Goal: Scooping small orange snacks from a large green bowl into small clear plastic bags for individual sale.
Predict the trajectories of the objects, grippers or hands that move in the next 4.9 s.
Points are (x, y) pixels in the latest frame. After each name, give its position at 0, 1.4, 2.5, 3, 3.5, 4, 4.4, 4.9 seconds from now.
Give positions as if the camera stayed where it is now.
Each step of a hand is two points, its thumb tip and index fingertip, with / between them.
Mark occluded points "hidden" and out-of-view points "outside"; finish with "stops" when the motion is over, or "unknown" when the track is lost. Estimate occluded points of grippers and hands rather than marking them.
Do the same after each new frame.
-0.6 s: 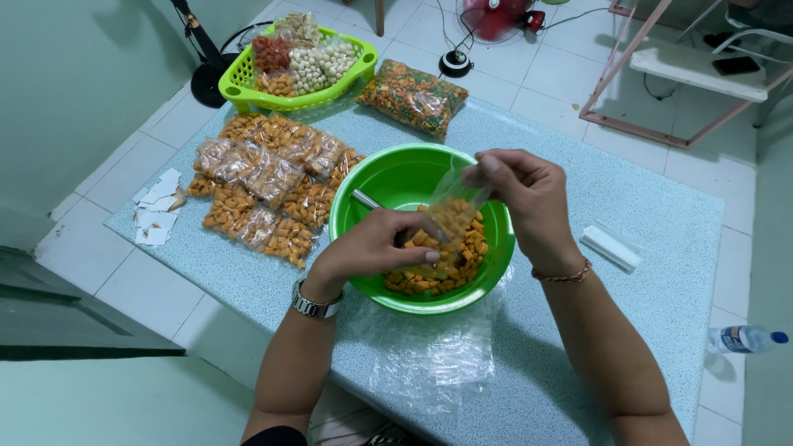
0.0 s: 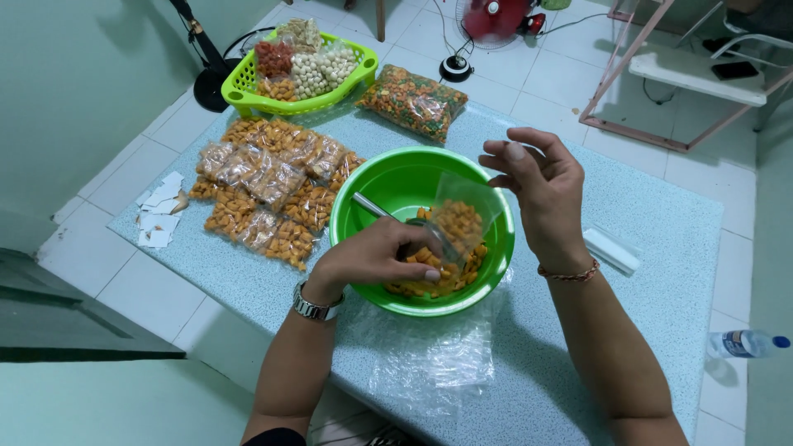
small clear plastic bag partly filled with orange snacks: (456, 225) (423, 196) (419, 198) (418, 201) (416, 204) (417, 198) (419, 192) (418, 191)
left hand: (439, 277)/(445, 260) (426, 223)/(424, 195) (422, 217)/(425, 193) (420, 220)/(423, 199) (416, 221)/(422, 200) (416, 211)/(418, 188) stops
right hand: (503, 153)/(500, 134) (423, 220)/(423, 208) (420, 216)/(419, 214) (419, 216)/(420, 217) (416, 218)/(416, 218) (420, 221)/(418, 205) (422, 216)/(421, 197) (424, 214)/(423, 195)

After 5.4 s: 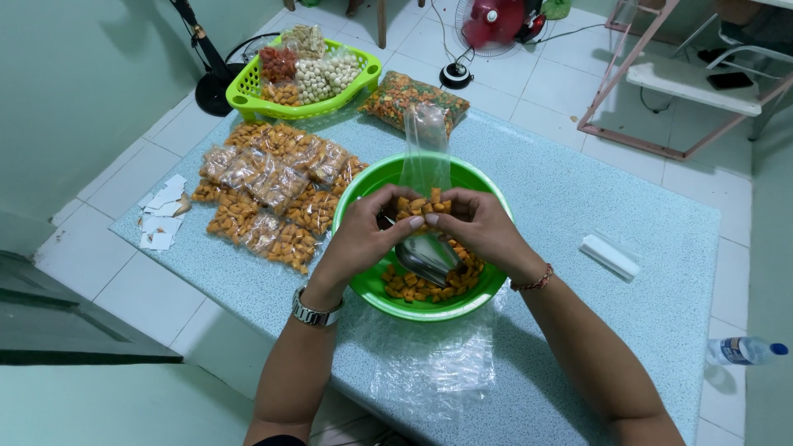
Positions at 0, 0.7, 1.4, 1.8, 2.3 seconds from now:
small clear plastic bag partly filled with orange snacks: (424, 201) (420, 207) (414, 213) stops
left hand: (423, 218)/(421, 194) (426, 225)/(426, 201) (424, 234)/(425, 207) (426, 234)/(423, 210) (422, 235)/(421, 212)
right hand: (427, 218)/(426, 206) (421, 225)/(423, 221) (417, 233)/(419, 227) (415, 231)/(415, 226) (414, 233)/(411, 228)

